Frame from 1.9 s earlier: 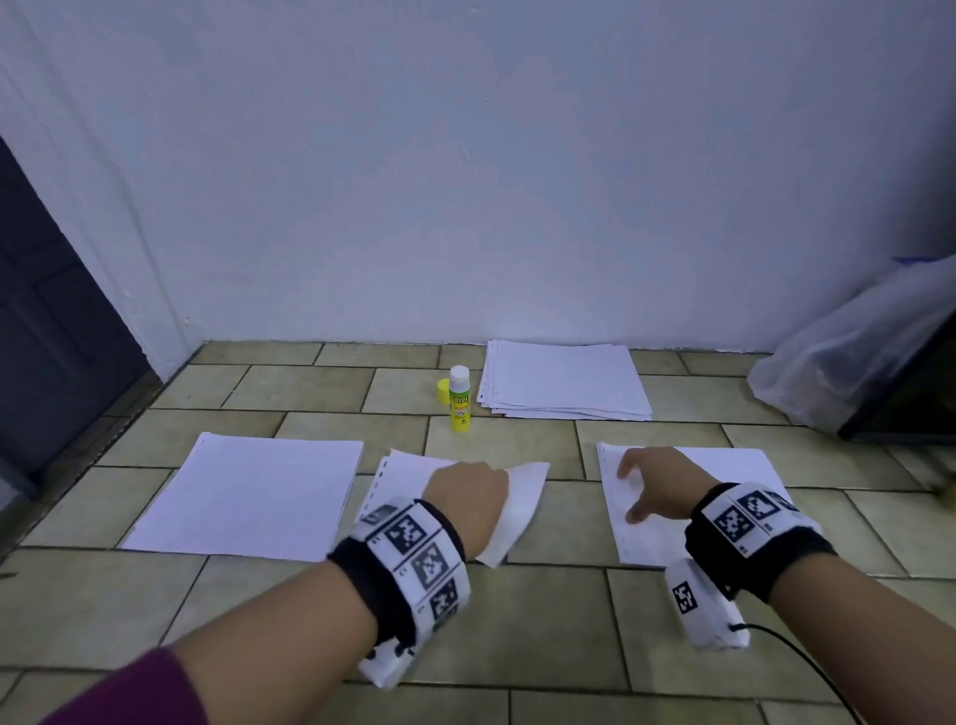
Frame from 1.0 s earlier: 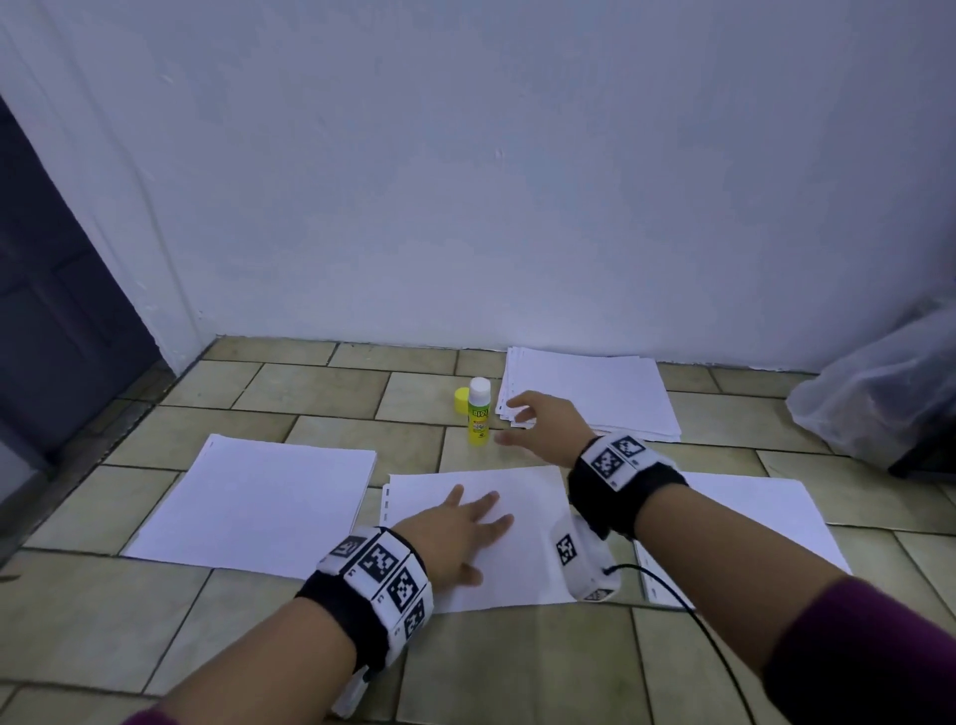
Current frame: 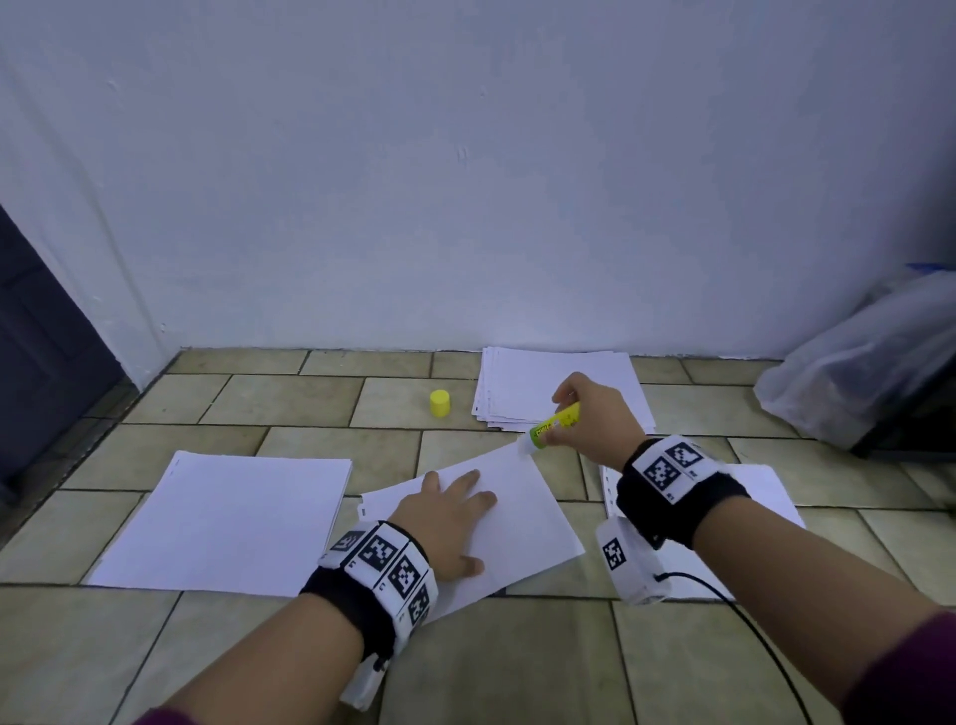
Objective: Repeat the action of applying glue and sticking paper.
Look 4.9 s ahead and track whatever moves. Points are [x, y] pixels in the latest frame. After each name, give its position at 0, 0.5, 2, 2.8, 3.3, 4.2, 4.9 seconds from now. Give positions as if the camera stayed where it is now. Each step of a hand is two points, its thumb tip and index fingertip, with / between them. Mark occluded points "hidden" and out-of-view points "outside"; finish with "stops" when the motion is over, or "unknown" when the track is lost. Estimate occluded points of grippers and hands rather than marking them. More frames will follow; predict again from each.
yellow glue stick: [551, 428] [528, 436] [494, 412] [568, 523] [568, 432] [556, 469] [529, 422]
white perforated paper sheet: [475, 523] [476, 528] [477, 541] [477, 538] [478, 532] [474, 536] [499, 523]
left hand: [481, 563]/[493, 497] [482, 563]/[495, 495] [481, 553]/[465, 476] [462, 530]/[471, 477] [474, 528]/[489, 486] [458, 525]/[492, 483] [466, 534]/[446, 484]
right hand: [539, 437]/[556, 405] [530, 439]/[524, 416] [494, 412]/[495, 395] [560, 522]/[542, 494] [572, 422]/[575, 404] [551, 466]/[545, 443] [529, 414]/[536, 397]

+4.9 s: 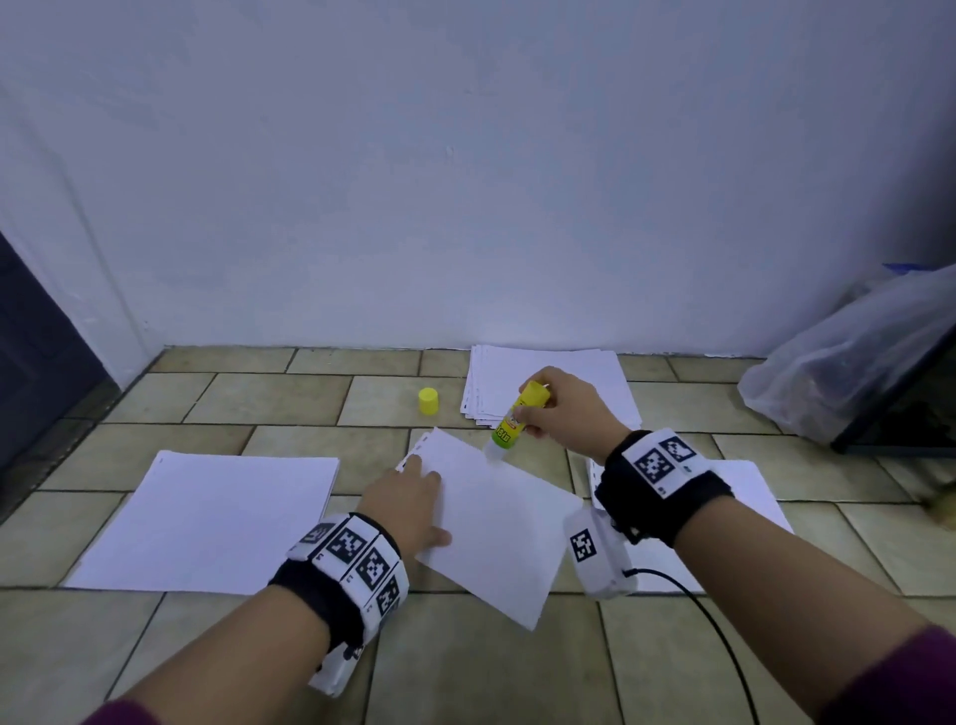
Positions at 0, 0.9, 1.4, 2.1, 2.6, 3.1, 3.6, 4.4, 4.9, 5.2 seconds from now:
yellow glue stick: [517, 419] [521, 448] [574, 418] [442, 411] stops
white perforated paper sheet: [705, 520] [705, 520] [705, 520] [705, 520] [705, 520] [707, 526] [664, 438] [497, 516] stops
left hand: [454, 531]/[435, 481] [457, 530]/[439, 473] [391, 512]/[439, 476] [411, 537]/[420, 474] [414, 536]/[422, 473] [413, 534]/[419, 481] [414, 514]/[418, 468] [417, 544]/[418, 478] stops
right hand: [517, 411]/[523, 395] [521, 444]/[512, 423] [591, 413]/[598, 408] [444, 427]/[438, 395] [480, 434]/[493, 395] [622, 563]/[646, 504] [674, 440]/[689, 464] [447, 484]/[462, 484] [452, 480]/[463, 483] [447, 485]/[458, 474]

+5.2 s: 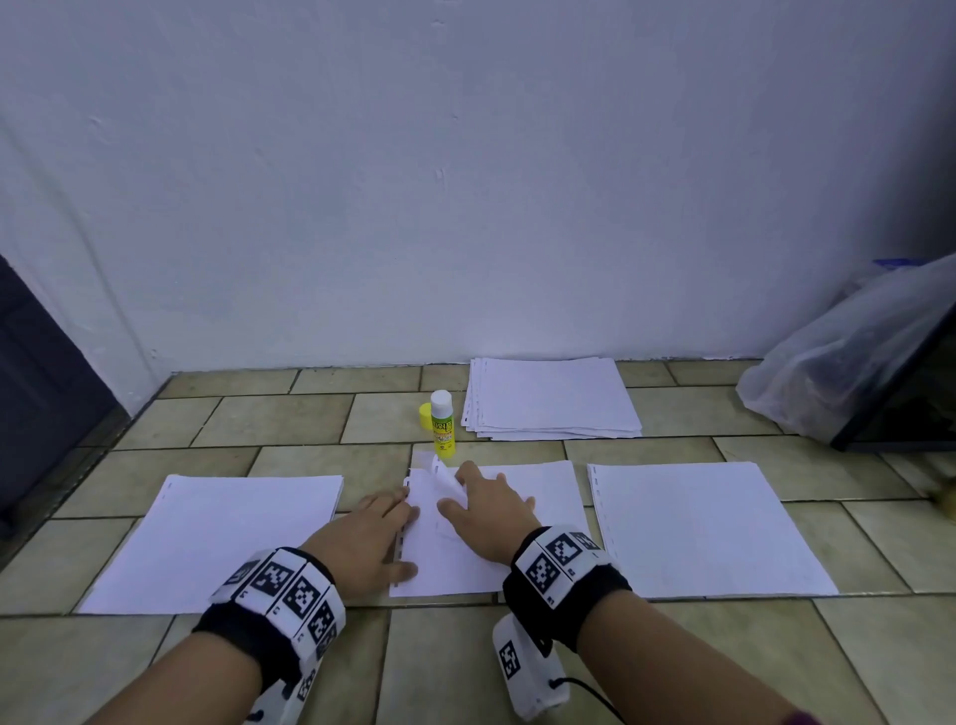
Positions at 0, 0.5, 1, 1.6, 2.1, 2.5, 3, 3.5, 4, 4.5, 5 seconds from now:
white perforated paper sheet: [494, 525] [492, 525] [493, 526] [489, 526] [488, 526] [479, 539] [472, 590] [475, 578] [485, 588] [472, 570] [471, 536]
left hand: [423, 559]/[421, 494] [409, 562]/[408, 493] [392, 558]/[409, 499] [412, 564]/[419, 480] [409, 567]/[414, 479] [415, 577]/[406, 505] [448, 549]/[450, 521] [439, 562]/[423, 480] [445, 543]/[425, 485] [417, 576]/[416, 515] [426, 552]/[401, 483]
right hand: [448, 498]/[460, 487] [431, 531]/[439, 496] [443, 543]/[442, 496] [455, 556]/[449, 498] [505, 520]/[490, 470] [526, 516]/[539, 485] [461, 553]/[468, 509] [451, 534]/[451, 479] [484, 556]/[505, 487] [417, 583]/[427, 514] [448, 536]/[441, 478]

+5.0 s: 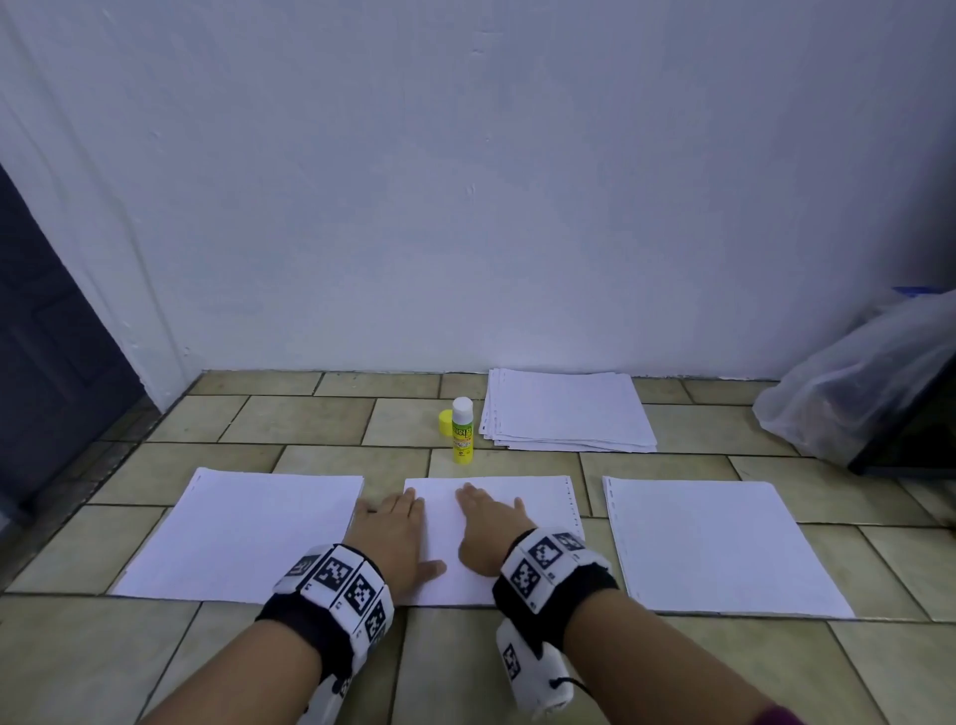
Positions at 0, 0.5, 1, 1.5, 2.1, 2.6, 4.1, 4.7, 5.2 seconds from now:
white perforated paper sheet: [490, 538] [486, 551] [483, 585] [481, 582] [475, 584] [495, 540] [592, 352] [560, 403] [564, 405]
left hand: [442, 554]/[420, 486] [450, 542]/[419, 508] [466, 563]/[456, 497] [463, 572]/[448, 491] [427, 589]/[427, 501] [461, 574]/[415, 482] [424, 617]/[413, 480] [451, 596]/[407, 471] [448, 608]/[418, 463]
right hand: [464, 539]/[458, 483] [510, 558]/[524, 495] [459, 570]/[467, 500] [498, 573]/[513, 490] [565, 542]/[545, 522] [541, 577]/[551, 459] [665, 378]/[641, 353] [614, 418]/[601, 408] [614, 418]/[629, 376]

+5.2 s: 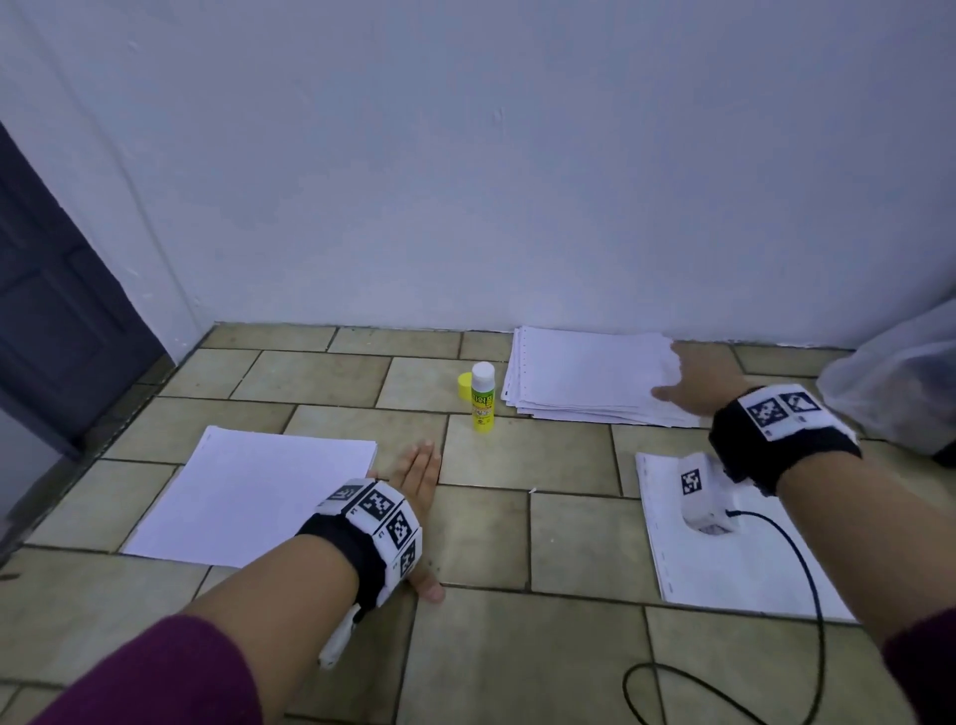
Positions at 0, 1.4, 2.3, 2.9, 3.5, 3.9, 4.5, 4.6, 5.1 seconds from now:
yellow glue stick: [482, 396] [482, 396] [482, 396] [482, 396] [485, 395] [580, 401] [549, 402] [546, 409] [553, 449]
white perforated paper sheet: [252, 495] [254, 497] [447, 517] [475, 524] [476, 520] [482, 513] stops
left hand: [460, 592]/[434, 432] [335, 528]/[310, 445] [528, 569]/[504, 507] [485, 574]/[511, 498] [470, 584]/[501, 505] [487, 572]/[513, 487] stops
right hand: [654, 389]/[674, 342] [665, 553]/[659, 455] [671, 562]/[654, 481] [646, 517]/[644, 488] [474, 405]/[483, 385] [567, 418]/[566, 375] [545, 396]/[560, 380] [543, 407]/[555, 387] [551, 448]/[549, 421]

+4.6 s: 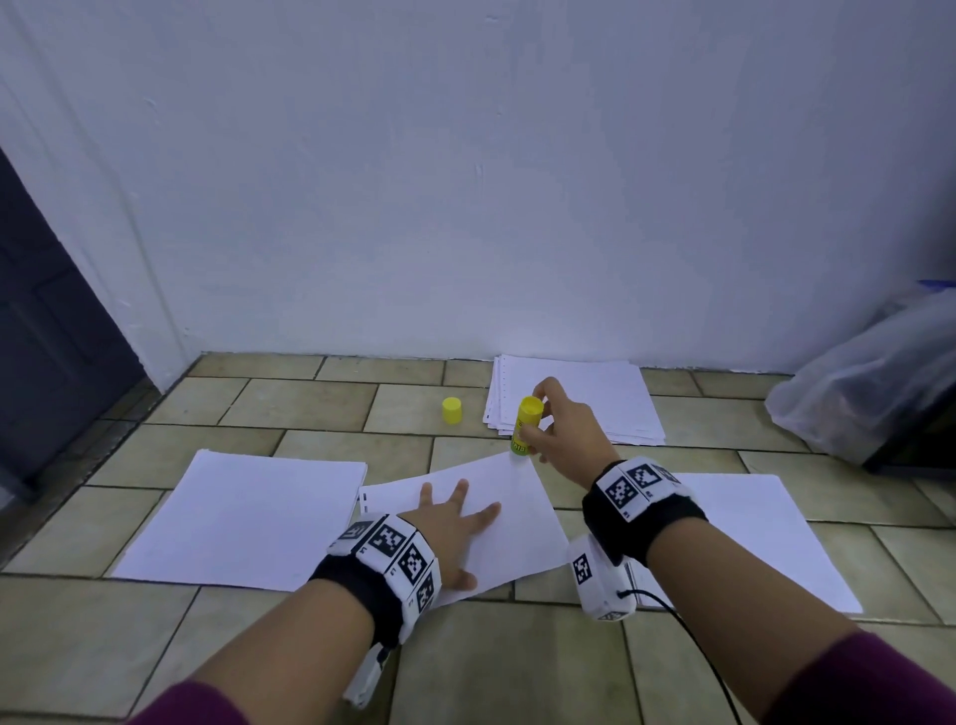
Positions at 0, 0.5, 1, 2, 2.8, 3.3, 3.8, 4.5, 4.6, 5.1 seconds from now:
yellow glue stick: [526, 428] [533, 464] [576, 483] [504, 423] [571, 515] [599, 443] [531, 431] [579, 502] [580, 486] [550, 436]
white perforated paper sheet: [469, 529] [467, 529] [472, 525] [487, 544] [489, 547] [478, 549] [479, 542] [481, 547] [497, 556] [523, 541]
left hand: [473, 583]/[495, 505] [474, 585]/[497, 504] [483, 567]/[488, 510] [486, 561]/[474, 489] [474, 532]/[476, 480] [494, 548]/[487, 495] [475, 581]/[502, 501] [462, 563]/[500, 504] [465, 561]/[494, 504] [483, 562]/[473, 493]
right hand: [523, 426]/[534, 407] [531, 463]/[529, 438] [586, 462]/[586, 457] [501, 424]/[506, 416] [560, 510]/[569, 499] [600, 414]/[608, 429] [528, 431]/[534, 425] [566, 497]/[580, 490] [569, 470]/[587, 472] [545, 425]/[556, 426]

